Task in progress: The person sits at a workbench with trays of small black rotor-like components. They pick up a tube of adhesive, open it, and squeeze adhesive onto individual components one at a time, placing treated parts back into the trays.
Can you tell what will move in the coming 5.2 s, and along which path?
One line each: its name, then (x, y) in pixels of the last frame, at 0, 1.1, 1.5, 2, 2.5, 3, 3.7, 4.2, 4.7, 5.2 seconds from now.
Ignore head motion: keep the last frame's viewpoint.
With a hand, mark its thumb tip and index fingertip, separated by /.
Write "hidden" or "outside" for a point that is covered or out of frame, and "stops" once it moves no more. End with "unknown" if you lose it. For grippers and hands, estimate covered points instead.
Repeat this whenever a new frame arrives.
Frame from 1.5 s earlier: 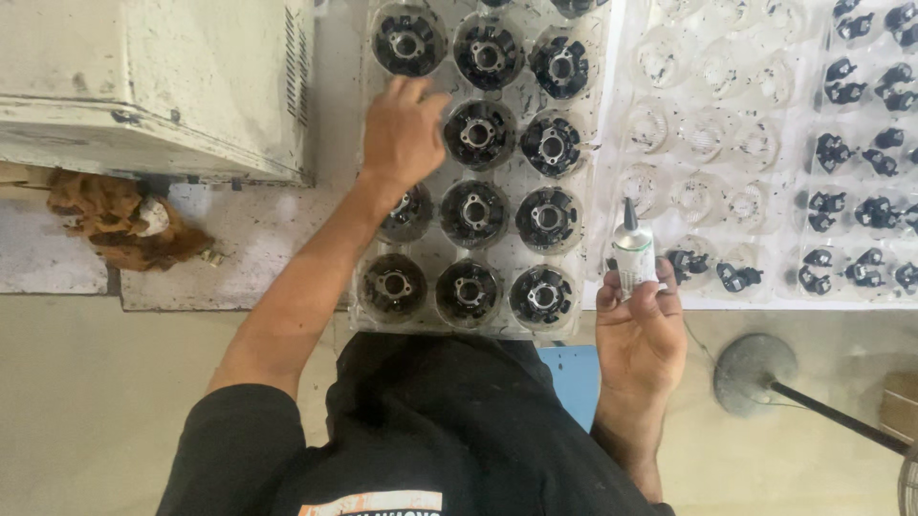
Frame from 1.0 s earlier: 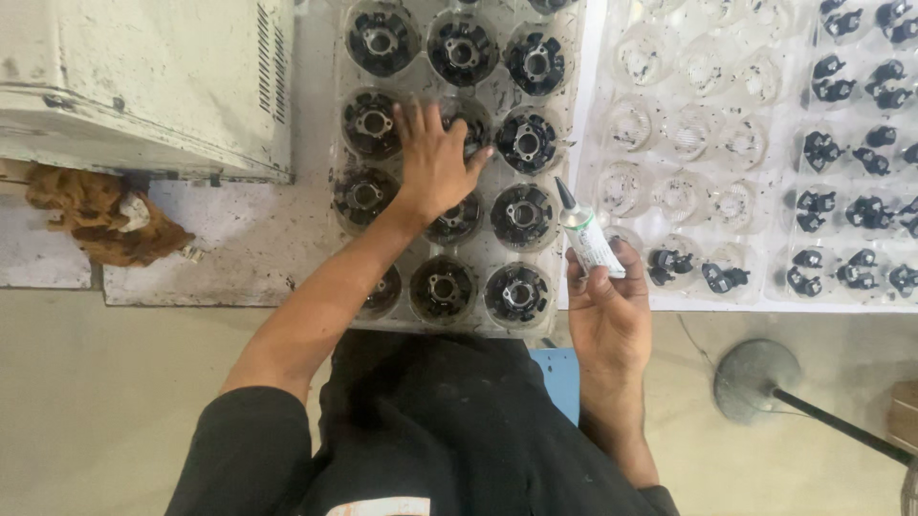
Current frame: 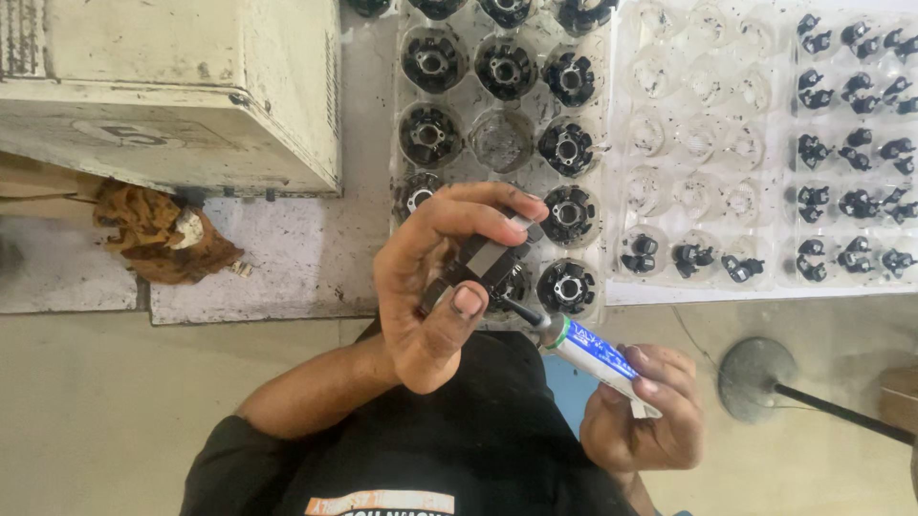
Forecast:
blue and white adhesive tube: (591, 355) (595, 367) (621, 364) (621, 378) (588, 375) (582, 372) (692, 318) (647, 286) (615, 295) (597, 350)
black round stator with metal hub: (483, 261) (500, 262) (482, 257) (490, 258) (491, 256) (488, 248) (489, 131) (503, 144) stops
black round stator with metal hub: (502, 208) (502, 208) (502, 208) (502, 208) (502, 208) (502, 208) (502, 208) (506, 213) (534, 219) (504, 183)
left hand: (472, 286)/(503, 239) (502, 278)/(526, 237) (425, 237)/(477, 200) (448, 228)/(495, 215) (457, 229)/(500, 216) (454, 221)/(498, 213) (469, 91)/(480, 90) (499, 245)/(492, 226) (493, 304)/(481, 214) (464, 227)/(498, 176)
right hand: (615, 374)/(647, 380) (617, 392)/(637, 403) (638, 396)/(676, 409) (640, 416)/(693, 425) (606, 403)/(642, 426) (597, 398)/(629, 418) (734, 350)/(753, 324) (676, 306)/(684, 282) (635, 315)/(656, 300) (617, 364)/(663, 380)

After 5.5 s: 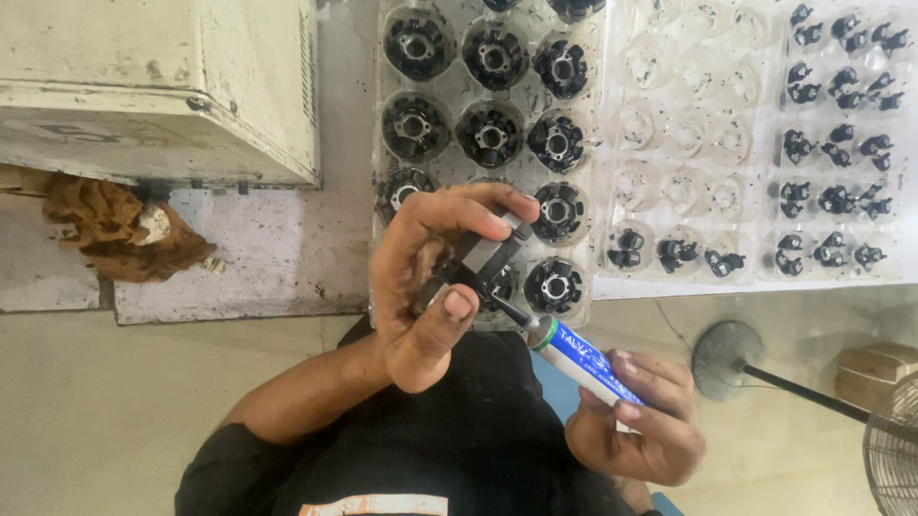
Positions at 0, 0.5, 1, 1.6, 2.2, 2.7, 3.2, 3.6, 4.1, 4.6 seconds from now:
blue and white adhesive tube: (577, 360) (571, 353) (575, 354) (613, 354) (585, 355) (585, 351) (687, 334) (696, 339) (694, 328) (620, 347)
black round stator with metal hub: (476, 259) (472, 239) (487, 228) (475, 247) (482, 251) (489, 245) (481, 180) (488, 210) (492, 202) (492, 202)
black round stator with metal hub: (556, 211) (556, 211) (556, 211) (556, 211) (556, 211) (556, 211) (556, 211) (556, 211) (562, 240) (539, 212)
left hand: (466, 293)/(489, 232) (481, 274)/(503, 226) (477, 266)/(496, 220) (398, 214)/(475, 201) (413, 216)/(497, 207) (423, 209)/(495, 203) (438, 146)/(472, 141) (488, 220)/(503, 201) (573, 266)/(557, 243) (500, 211)/(536, 162)
right hand: (591, 373)/(632, 397) (588, 373)/(616, 395) (590, 370)/(621, 396) (623, 372)/(658, 402) (600, 373)/(631, 402) (599, 368)/(632, 395) (711, 359)/(748, 384) (716, 358)/(750, 381) (715, 350)/(733, 351) (639, 362)/(675, 379)

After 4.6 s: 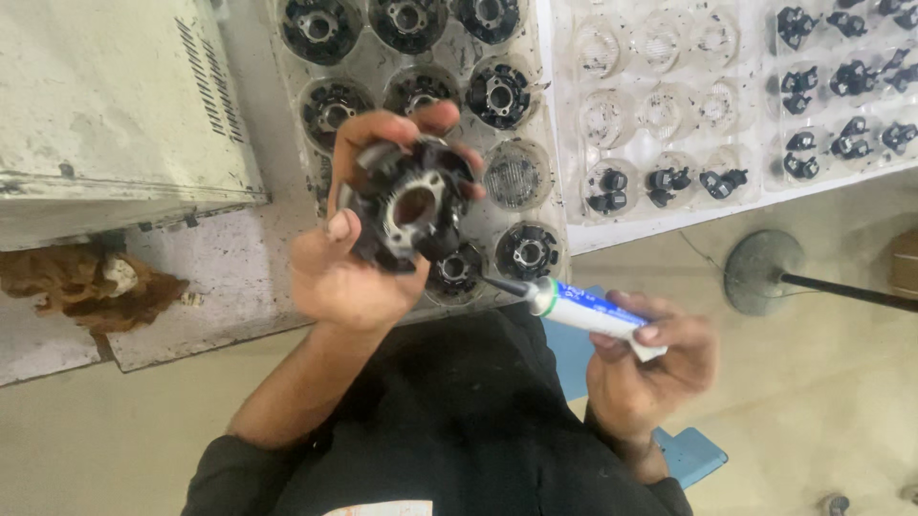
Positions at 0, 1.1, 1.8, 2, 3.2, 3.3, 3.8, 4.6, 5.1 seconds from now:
blue and white adhesive tube: (585, 310) (562, 350) (559, 347) (573, 338) (558, 325) (556, 325) (623, 306) (618, 289) (618, 289)
black round stator with metal hub: (410, 205) (403, 271) (392, 274) (390, 258) (420, 243) (425, 242) (503, 163) (510, 183) (510, 183)
black round stator with metal hub: (453, 268) (453, 268) (453, 268) (453, 268) (453, 268) (453, 268) (453, 268) (453, 267) (450, 308)
left hand: (351, 220)/(404, 144) (412, 277)/(457, 231) (376, 254)/(430, 216) (343, 238)/(399, 189) (382, 207)/(436, 188) (382, 204)/(440, 190) (498, 125)/(505, 126) (456, 288)/(437, 281) (456, 355)/(435, 281)
right hand: (606, 323)/(648, 334) (578, 370)/(600, 389) (576, 360)/(600, 389) (584, 352)/(618, 382) (572, 328)/(601, 369) (572, 326)/(598, 366) (628, 322)/(670, 353) (629, 308)/(663, 332) (629, 318)/(667, 314)

